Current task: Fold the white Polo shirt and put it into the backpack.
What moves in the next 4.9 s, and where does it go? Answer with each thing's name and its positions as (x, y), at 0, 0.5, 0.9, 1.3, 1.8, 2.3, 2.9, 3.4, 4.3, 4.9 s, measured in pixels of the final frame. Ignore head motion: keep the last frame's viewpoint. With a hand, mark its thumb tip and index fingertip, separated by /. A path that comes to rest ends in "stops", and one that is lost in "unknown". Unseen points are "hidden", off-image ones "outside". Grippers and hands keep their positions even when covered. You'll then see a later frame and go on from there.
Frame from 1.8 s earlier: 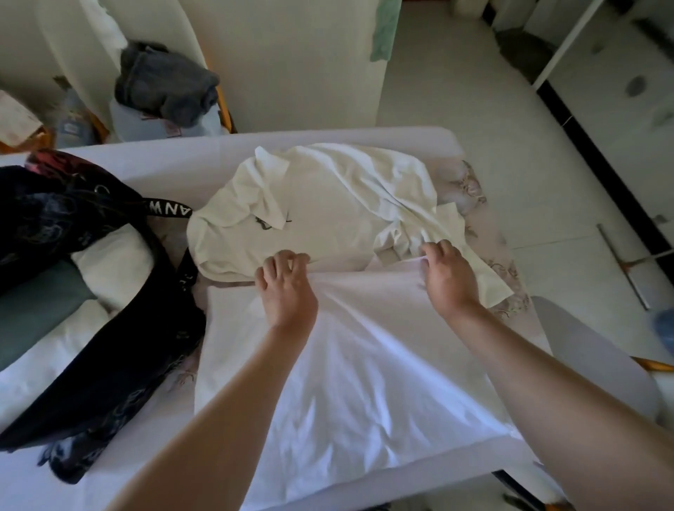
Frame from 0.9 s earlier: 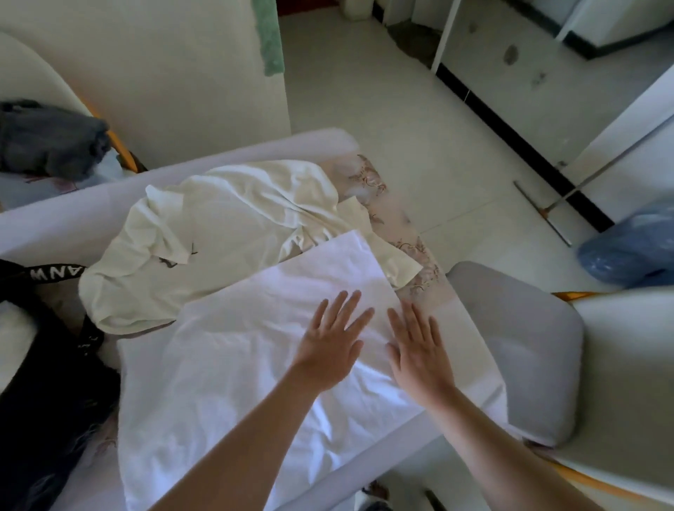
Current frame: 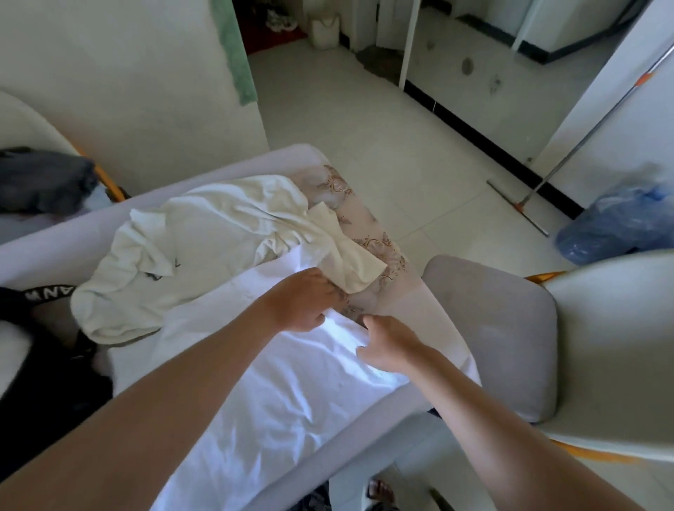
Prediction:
white polo shirt: (276, 385) (234, 403) (210, 403) (215, 404) (234, 399) (226, 401) (234, 375) (258, 355) (263, 348) (253, 353)
left hand: (314, 313)/(323, 307) (221, 400)/(233, 370) (253, 405)/(238, 375) (219, 403)/(209, 374) (199, 445)/(193, 412) outside/(186, 493) (169, 392)/(182, 373) (207, 354)/(216, 335) (219, 334)/(223, 325) (305, 434)/(314, 405)
right hand: (365, 349)/(371, 341) (282, 378)/(270, 360) (271, 406)/(265, 371) (268, 423)/(258, 381) (275, 384)/(259, 361) outside (270, 384)/(274, 397) (310, 366)/(297, 341) (312, 339)/(320, 350) (338, 377)/(300, 355)

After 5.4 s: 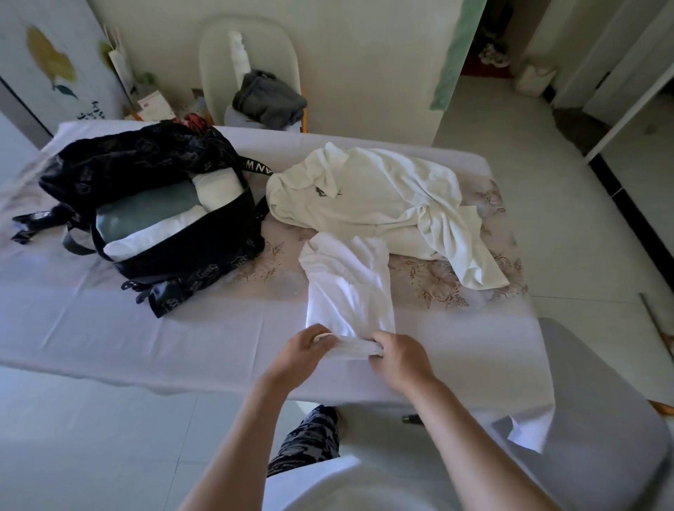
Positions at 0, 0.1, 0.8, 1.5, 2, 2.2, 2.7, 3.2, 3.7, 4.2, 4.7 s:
white polo shirt: (350, 295) (352, 306) (358, 311) (356, 291) (360, 287) (358, 291) (349, 294) (356, 259) (361, 298) (352, 310) (269, 256)
left hand: (337, 338)/(333, 344) (344, 363)/(334, 346) (358, 366)/(343, 312) (327, 271)/(316, 266) (353, 272)/(353, 252) (350, 271)/(346, 253) (352, 271)/(332, 264) (333, 257)/(343, 237) (363, 298)/(360, 271) (331, 335)/(344, 302) (244, 248)/(244, 221)
right hand: (376, 356)/(365, 348) (375, 353)/(377, 356) (377, 330)/(372, 312) (391, 278)/(390, 269) (373, 266)/(368, 251) (366, 273)/(370, 262) (369, 276)/(372, 263) (372, 272)/(366, 243) (364, 301)/(363, 279) (360, 338)/(361, 295) (261, 258)/(270, 229)

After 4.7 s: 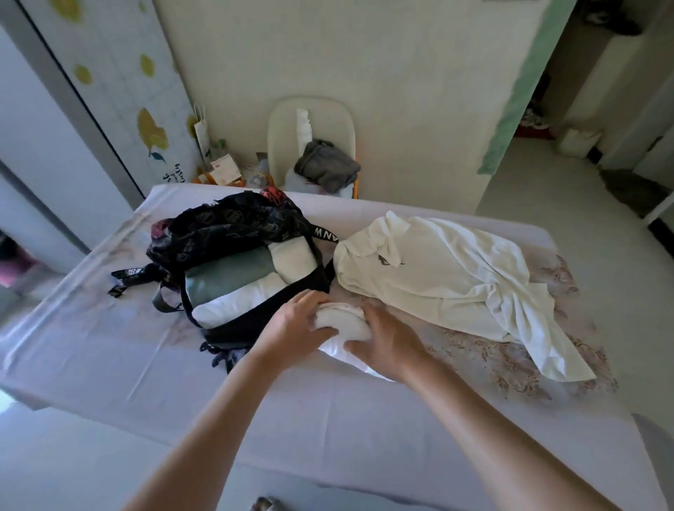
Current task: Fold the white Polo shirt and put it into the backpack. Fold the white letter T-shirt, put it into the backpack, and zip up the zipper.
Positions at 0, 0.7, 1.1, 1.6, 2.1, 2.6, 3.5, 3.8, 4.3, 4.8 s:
white polo shirt: (345, 332) (240, 291) (225, 287) (222, 284) (226, 282) (219, 285) stops
white letter T-shirt: (453, 279) (453, 279) (453, 279) (453, 279) (453, 279) (442, 278) (434, 307) (435, 338) (425, 389) (426, 394)
left hand: (332, 331)/(334, 304) (195, 247)/(200, 223) (172, 222)/(176, 215) (207, 269)/(215, 250) (220, 274)/(214, 250) (356, 279)/(363, 269) (419, 308)/(419, 310) (408, 330)/(407, 336) (379, 333)/(404, 311) (420, 289)/(424, 284)
right hand: (346, 341)/(353, 310) (233, 271)/(249, 272) (219, 264)/(237, 252) (209, 287)/(225, 260) (227, 281)/(234, 269) (399, 303)/(400, 296) (497, 334)/(475, 313) (478, 385)/(468, 388) (437, 357)/(426, 326) (423, 321)/(428, 287)

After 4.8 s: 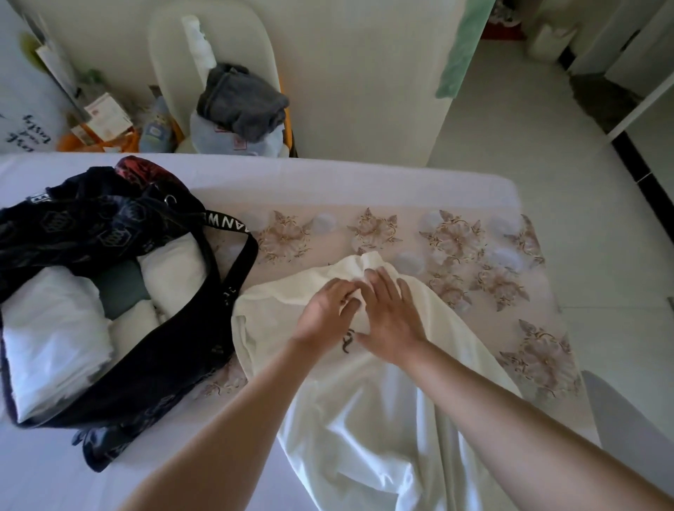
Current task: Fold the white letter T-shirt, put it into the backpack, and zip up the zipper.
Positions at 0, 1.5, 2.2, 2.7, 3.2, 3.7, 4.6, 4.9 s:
white letter T-shirt: (374, 395) (411, 339) (399, 346) (378, 357) (377, 403) (381, 416) (388, 382) (382, 333)
left hand: (350, 302)/(355, 293) (313, 246)/(305, 242) (291, 311)/(289, 304) (267, 435)/(272, 383) (334, 489)/(341, 456) (272, 447)/(299, 416) (287, 309)/(304, 299) (317, 256)/(331, 235)
right hand: (359, 336)/(364, 290) (414, 304)/(433, 276) (377, 412)/(376, 356) (401, 449)/(385, 414) (501, 459)/(492, 438) (350, 510)/(350, 458) (379, 310)/(366, 315) (388, 235)/(380, 226)

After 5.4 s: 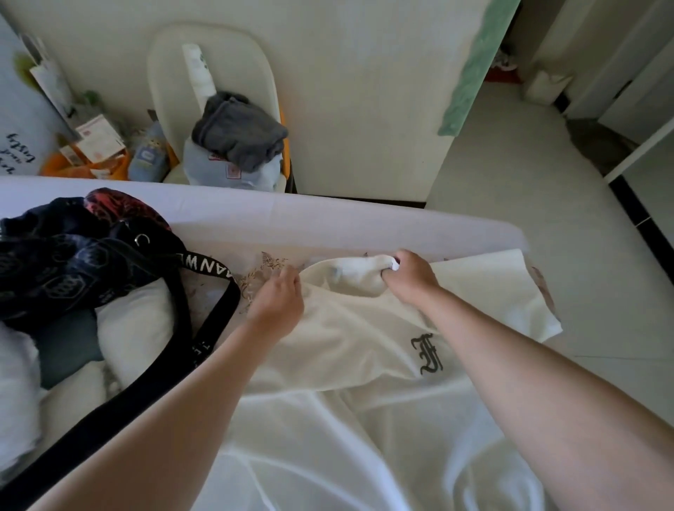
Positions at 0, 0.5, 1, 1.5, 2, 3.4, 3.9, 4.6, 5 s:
white letter T-shirt: (379, 390) (385, 401) outside hidden (379, 382) (339, 383) (347, 394) (353, 349) (345, 382)
left hand: (293, 278)/(294, 286) (273, 162)/(271, 160) unknown
right hand: (389, 272)/(389, 273) (529, 138)/(554, 180) unknown

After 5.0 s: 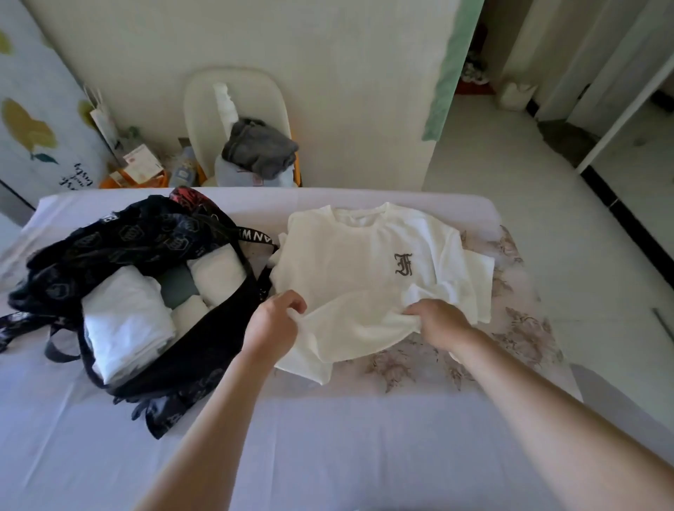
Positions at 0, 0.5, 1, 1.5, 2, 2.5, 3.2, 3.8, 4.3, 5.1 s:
white letter T-shirt: (369, 284) (376, 370) (385, 365) (382, 315) (378, 295) (408, 286) (393, 303) (407, 307) (394, 292) (389, 283)
left hand: (281, 320)/(304, 311) (330, 379)/(347, 367) (375, 407)/(354, 405) (448, 278)/(451, 262) (481, 270)/(480, 253) (478, 205)/(475, 207) (403, 260)/(405, 244) (420, 269)/(419, 253) (285, 259)/(278, 245) (266, 222)/(259, 228)
right hand: (424, 325)/(402, 314) (432, 389)/(427, 389) (458, 395)/(459, 400) (481, 290)/(488, 272) (529, 279)/(545, 297) (495, 244)/(487, 233) (442, 282)/(439, 270) (451, 280)/(450, 261) (309, 246)/(298, 238) (301, 249)/(298, 232)

